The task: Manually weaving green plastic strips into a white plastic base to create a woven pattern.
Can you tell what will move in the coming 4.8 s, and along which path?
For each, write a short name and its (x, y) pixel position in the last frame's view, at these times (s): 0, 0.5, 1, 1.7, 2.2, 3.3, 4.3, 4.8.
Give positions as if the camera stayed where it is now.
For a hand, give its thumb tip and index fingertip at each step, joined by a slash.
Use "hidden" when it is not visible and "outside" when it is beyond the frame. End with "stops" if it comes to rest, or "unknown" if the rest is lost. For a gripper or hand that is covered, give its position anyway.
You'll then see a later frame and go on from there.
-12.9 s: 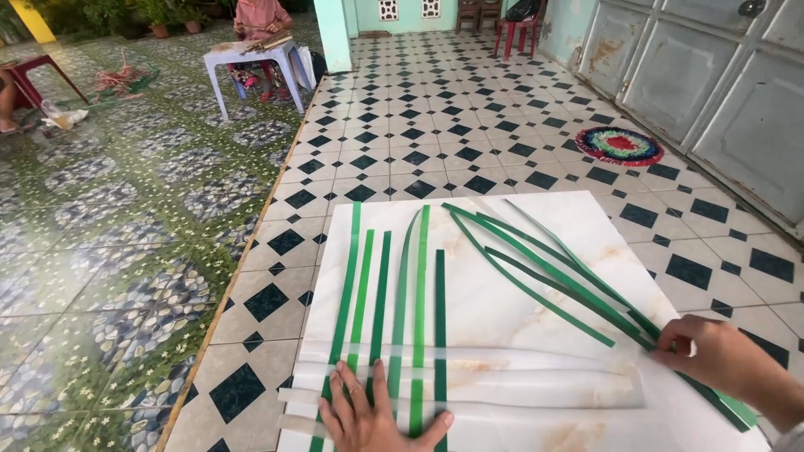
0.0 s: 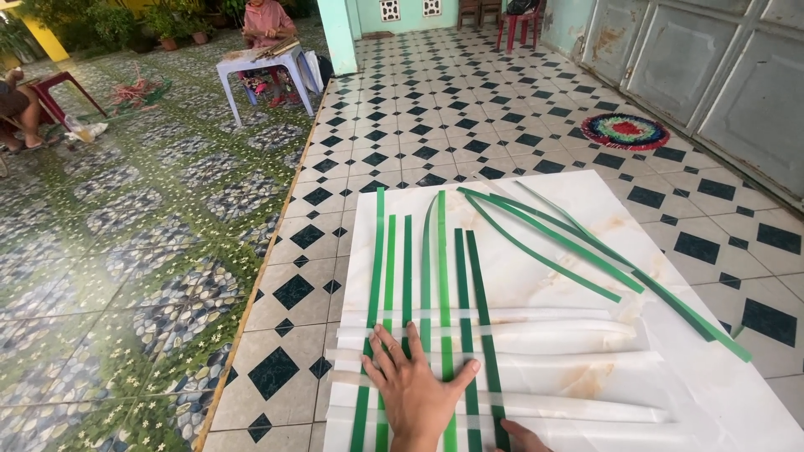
translucent white plastic strip: hidden hidden hidden hidden hidden hidden (577, 225) (599, 184)
long curved dark green plastic strip: (612, 254) (612, 254) (612, 254) (612, 254) (612, 254) (602, 249) (596, 240) (605, 251)
left hand: (478, 359)/(407, 324) (479, 358)/(407, 323) (481, 360)/(410, 326) (464, 371)/(411, 328) (477, 372)/(411, 327) (477, 366)/(409, 325) (404, 354)/(406, 334) (474, 375)/(407, 330)

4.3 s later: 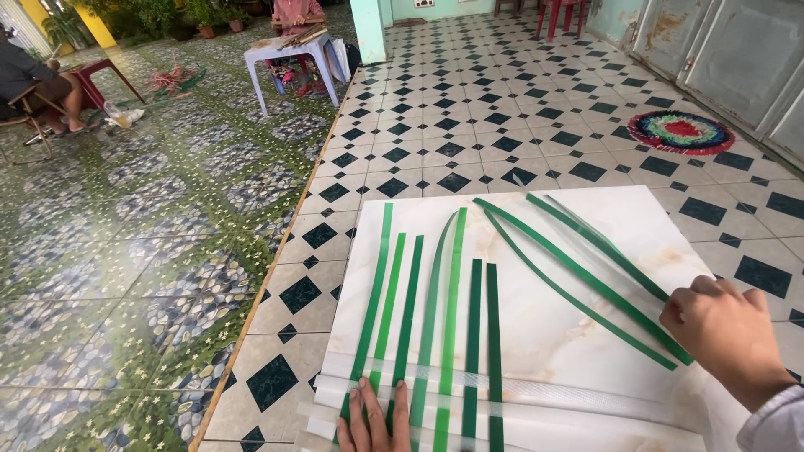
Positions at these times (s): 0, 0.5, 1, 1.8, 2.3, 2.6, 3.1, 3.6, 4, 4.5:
translucent white plastic strip: (622, 257) (658, 214) (547, 391) (540, 403) (583, 406) (627, 410) (617, 387) (609, 397) stops
left hand: (394, 405)/(398, 381) (477, 446)/(398, 379) outside/(389, 385) (377, 423)/(390, 401) (378, 418)/(390, 399) (378, 419)/(390, 400) (376, 421)/(391, 398) (378, 423)/(390, 399) (411, 434)/(390, 397) (376, 423)/(389, 400)
right hand: (669, 307)/(681, 313) (750, 308)/(743, 320) outside/(772, 445) (504, 388)/(523, 399) (574, 401)/(581, 418) (626, 401)/(631, 422) (575, 374)/(618, 397) (548, 375)/(581, 397) (543, 377)/(538, 379) (474, 361)/(472, 355)

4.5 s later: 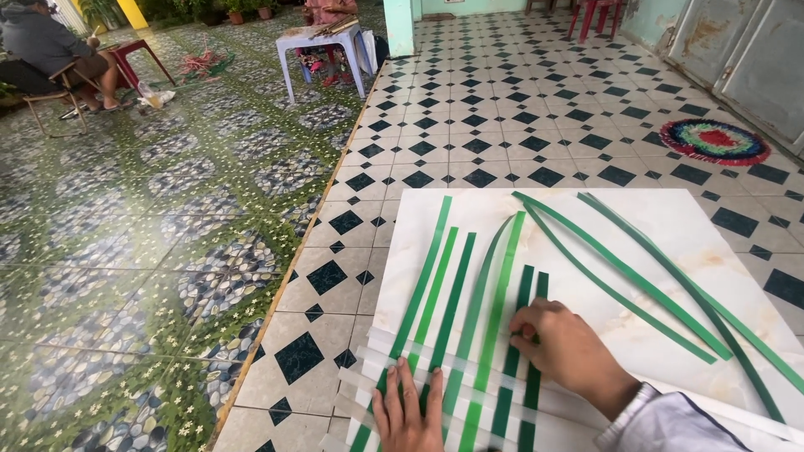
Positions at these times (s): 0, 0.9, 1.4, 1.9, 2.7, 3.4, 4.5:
translucent white plastic strip: (647, 383) (597, 367) (592, 366) (587, 360) (597, 359) (593, 349) (568, 342)
right hand: (518, 341)/(515, 336) (507, 345)/(510, 345) (505, 343)/(512, 347) (503, 333)/(503, 338) (478, 327)/(483, 332) (479, 317)/(491, 320) (459, 324)/(459, 324)

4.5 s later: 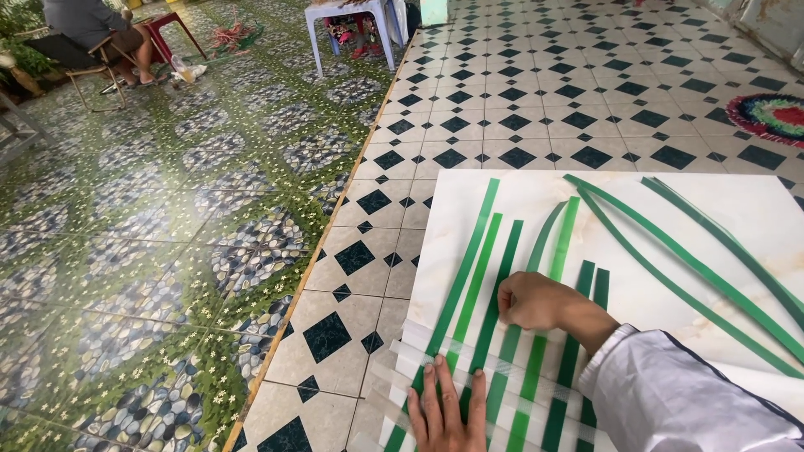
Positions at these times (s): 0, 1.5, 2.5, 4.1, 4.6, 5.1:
translucent white plastic strip: (634, 349) (620, 339) (594, 338) (554, 328) stops
light green plastic strip: (465, 316) (465, 316) (465, 316) (482, 299) (482, 293) (475, 288)
right hand: (504, 320)/(504, 320) (485, 294)/(493, 298) (483, 307)/(476, 302) (509, 220)/(509, 207) (509, 195)/(505, 203) (501, 232)/(492, 239)

